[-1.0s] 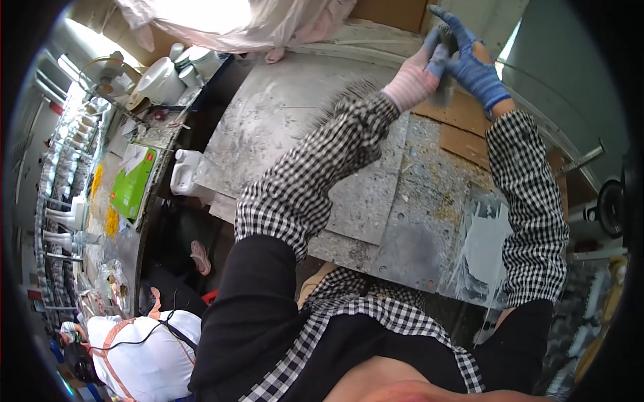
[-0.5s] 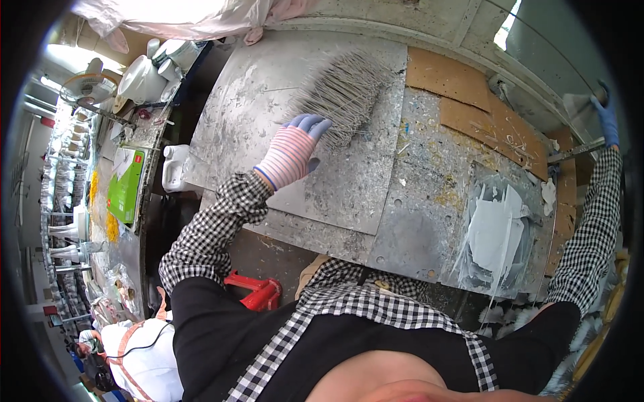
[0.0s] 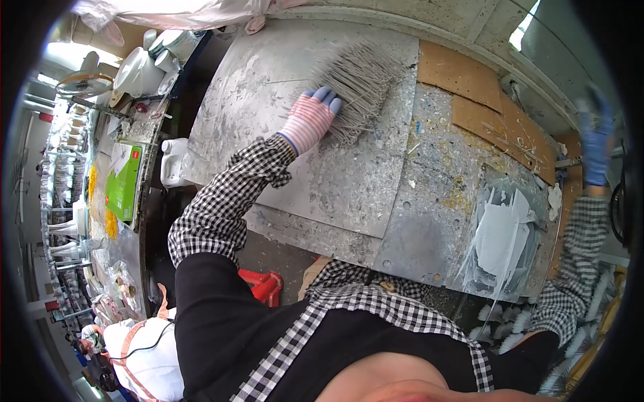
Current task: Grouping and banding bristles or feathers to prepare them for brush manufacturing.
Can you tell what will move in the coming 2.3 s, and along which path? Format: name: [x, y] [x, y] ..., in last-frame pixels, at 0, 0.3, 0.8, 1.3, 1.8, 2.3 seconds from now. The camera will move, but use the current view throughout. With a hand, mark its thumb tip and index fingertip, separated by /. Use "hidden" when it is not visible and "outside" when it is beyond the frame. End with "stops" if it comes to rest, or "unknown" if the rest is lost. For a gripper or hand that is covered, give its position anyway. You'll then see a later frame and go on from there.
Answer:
loose bunch of gray bristles: hidden [329, 135] [293, 162] [290, 189] [258, 167] [301, 182]
left hand: [325, 115]/[336, 101] [326, 124]/[334, 111] [303, 159]/[315, 154] [300, 185]/[309, 183] [239, 158]/[237, 143] [289, 170]/[286, 155]
right hand: [582, 107]/[587, 89] [331, 109]/[329, 103] [342, 118]/[343, 109] [332, 110]/[340, 105] [318, 153]/[323, 164] [350, 199]/[345, 211]

